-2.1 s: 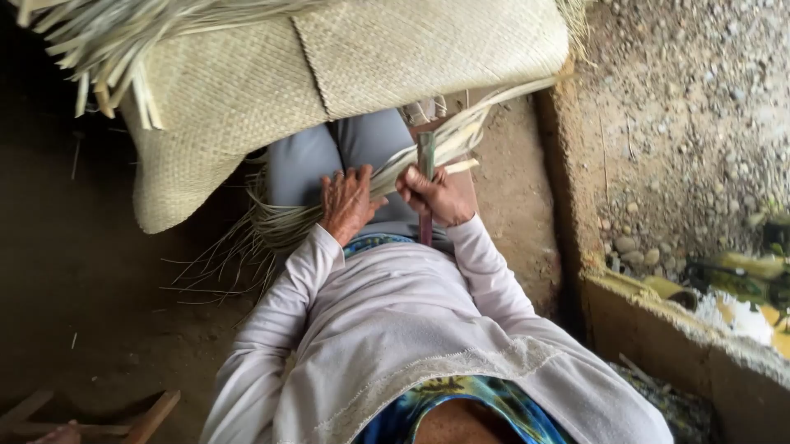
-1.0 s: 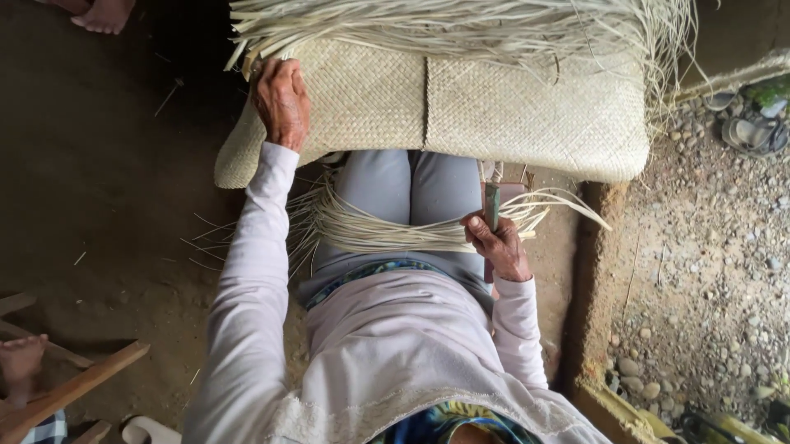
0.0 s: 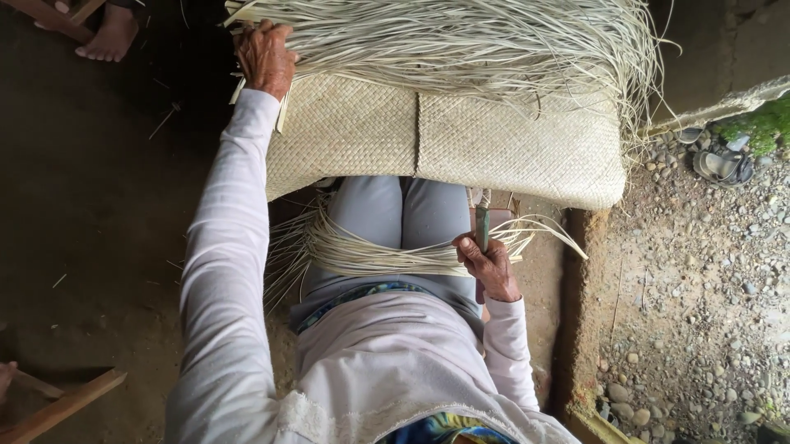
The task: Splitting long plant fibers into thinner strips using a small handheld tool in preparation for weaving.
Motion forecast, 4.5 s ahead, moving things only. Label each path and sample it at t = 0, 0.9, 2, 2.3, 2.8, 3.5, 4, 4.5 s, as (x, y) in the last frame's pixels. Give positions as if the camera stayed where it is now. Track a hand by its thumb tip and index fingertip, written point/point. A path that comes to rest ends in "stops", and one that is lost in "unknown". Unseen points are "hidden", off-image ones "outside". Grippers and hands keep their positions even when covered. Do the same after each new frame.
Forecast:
flat green and reddish hand tool: (481, 252) (480, 249) (482, 251) (483, 252) (481, 253) (478, 252) (471, 248) (448, 209)
single long pale fiber strip: hidden hidden hidden hidden hidden hidden (355, 104) (410, 205)
left hand: (295, 58)/(291, 27) (276, 40)/(276, 28) (293, 7)/(289, 18) (284, 28)/(278, 32) (295, 62)/(291, 52) (260, 41)/(264, 43) (336, 133)/(333, 152) (334, 236)/(334, 244)
right hand: (462, 239)/(453, 247) (461, 237)/(453, 244) (462, 238)/(454, 245) (464, 238)/(456, 245) (462, 239)/(455, 246) (457, 238)/(450, 245) (446, 233)/(436, 240) (438, 180)/(429, 188)

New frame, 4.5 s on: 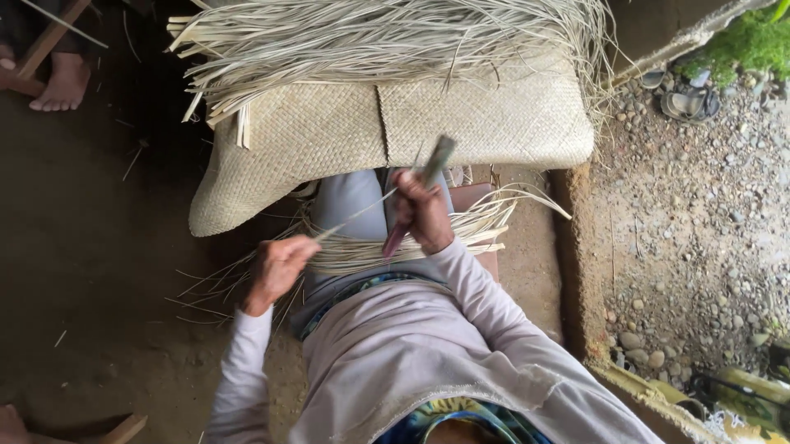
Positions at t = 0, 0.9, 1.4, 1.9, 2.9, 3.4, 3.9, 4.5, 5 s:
flat green and reddish hand tool: (417, 197) (488, 197) (526, 196) (468, 200) (441, 208) (446, 209) (453, 202) (470, 219) (454, 228)
single long pale fiber strip: (380, 201) (405, 168) (419, 149) (445, 202) (452, 211) (439, 222) (438, 213) (449, 191) (442, 181)
left hand: (312, 246)/(314, 254) (345, 206)/(346, 211) (376, 181)/(374, 197) (404, 200)/(389, 221) (411, 212)/(401, 228) (416, 226)/(405, 237) (406, 223)/(395, 232) (411, 222)/(411, 232) (408, 210)/(409, 219)

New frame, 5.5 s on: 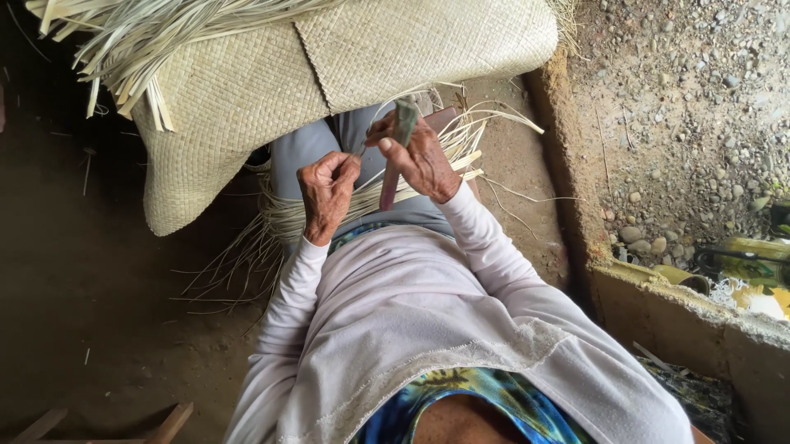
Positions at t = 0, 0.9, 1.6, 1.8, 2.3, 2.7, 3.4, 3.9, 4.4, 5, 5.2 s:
flat green and reddish hand tool: (397, 150) (388, 171) (375, 149) (447, 143) (405, 168) (472, 101) (345, 127) (325, 149) (406, 15) (327, 158) (337, 112)
single long pale fiber strip: (383, 111) (391, 122) (354, 169) (359, 131) (387, 134) (416, 132) (314, 133) (320, 149) (361, 104) (320, 159) (331, 147)
left hand: (355, 159)/(355, 170) (369, 182)/(358, 201) (349, 194)/(351, 213) (321, 172)/(326, 192) (353, 185)/(358, 198) (358, 202)/(357, 218) (311, 155)/(313, 168) (319, 162)/(319, 182) (319, 188)/(328, 201) (319, 176)/(323, 197) (328, 183)/(331, 202)
right hand: (376, 141)/(365, 142) (366, 160)/(379, 172) (352, 134)/(370, 146) (456, 107)/(412, 113) (383, 147)/(374, 144) (482, 64)/(475, 61) (323, 125)/(324, 125) (295, 136)/(331, 142) outside/(402, 7) (291, 154)/(334, 150) (311, 90)/(318, 66)

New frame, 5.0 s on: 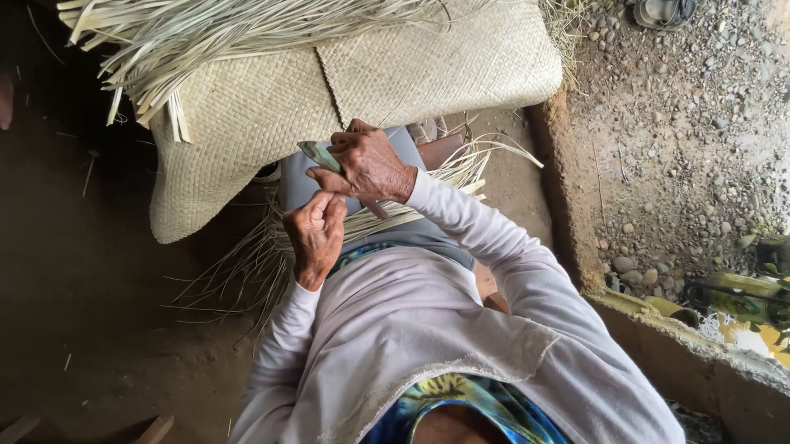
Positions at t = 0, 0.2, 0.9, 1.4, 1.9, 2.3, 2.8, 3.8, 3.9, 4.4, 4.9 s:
flat green and reddish hand tool: (342, 178) (352, 134) (344, 191) (395, 70) (341, 196) (348, 143) (342, 165) (359, 157) (357, 158) (358, 160) (460, 79)
single long pale fiber strip: (336, 179) (346, 167) (333, 191) (353, 164) (342, 158) (326, 180) (310, 165) (333, 164) (334, 168) (346, 163) (369, 150)
left hand: (333, 194)/(336, 215) (342, 202)/(343, 220) (323, 201)/(321, 216) (327, 227)/(340, 234) (334, 215)/(333, 234) (303, 227)/(311, 235) (312, 178)/(295, 179) (315, 177)/(320, 186) (319, 178)/(323, 186) (335, 181)/(338, 194) (324, 190)/(322, 212)
right hand: (308, 172)/(349, 170) (329, 112)/(338, 89) (310, 187)/(326, 184) (380, 41)/(398, 57) (307, 194)/(337, 189) (324, 124)/(353, 134) (314, 150)/(337, 154) (335, 148)/(351, 145) (332, 149)/(356, 151) (341, 135)/(363, 145) (450, 44)/(453, 63)

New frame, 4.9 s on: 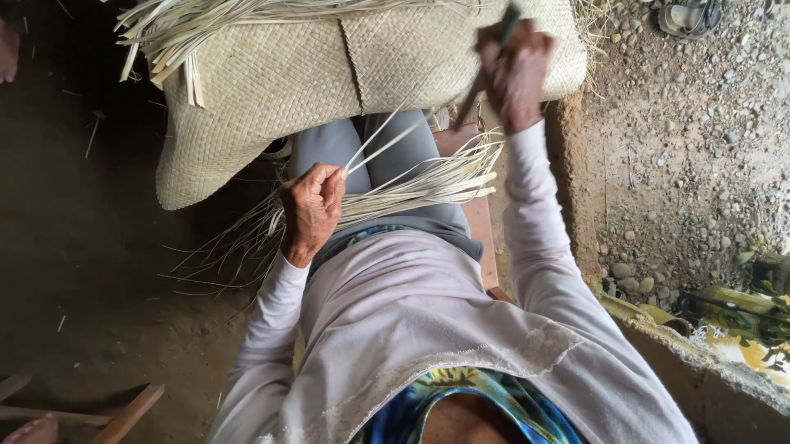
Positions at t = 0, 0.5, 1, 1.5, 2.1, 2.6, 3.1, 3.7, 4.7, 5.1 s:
flat green and reddish hand tool: (486, 67) (366, 162) (362, 150) (510, 42) (361, 168) (368, 149) (361, 158) (353, 170) (349, 205) (378, 140)
single long pale fiber strip: (389, 132) (423, 127) (360, 158) (411, 128) (429, 129) (360, 163) (390, 117) (346, 188) (332, 207) (341, 179)
left hand: (342, 168)/(337, 191) (353, 171)/(350, 185) (349, 167)/(349, 183) (331, 188)/(328, 207) (344, 177)/(342, 187) (353, 182)/(349, 207) (324, 191)/(332, 207) (332, 187)/(330, 199) (330, 215)/(330, 231) (300, 223)/(307, 232)
right hand: (480, 30)/(480, 50) (333, 149)/(365, 154) (342, 130)/(366, 143) outside/(517, 26) (335, 153)/(369, 167) (348, 127)/(376, 144) unknown

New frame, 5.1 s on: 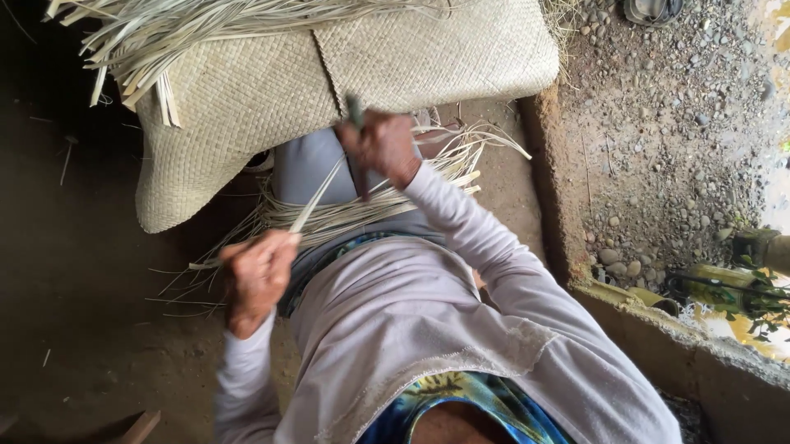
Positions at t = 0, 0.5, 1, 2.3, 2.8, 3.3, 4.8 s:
flat green and reddish hand tool: (358, 146) (326, 186) hidden (345, 192) (383, 130) hidden (342, 201)
single long pale fiber strip: (323, 187) (288, 204) (353, 121) (393, 147) (356, 177) (331, 141) (389, 140)
left hand: (285, 235)/(292, 243) (323, 203)/(325, 207) (311, 201)/(315, 219) (331, 202)/(321, 226) (337, 226)/(336, 242) (305, 195)/(314, 201) (317, 208)/(316, 220)
right hand: (340, 130)/(364, 142) (306, 182)/(338, 186) unknown

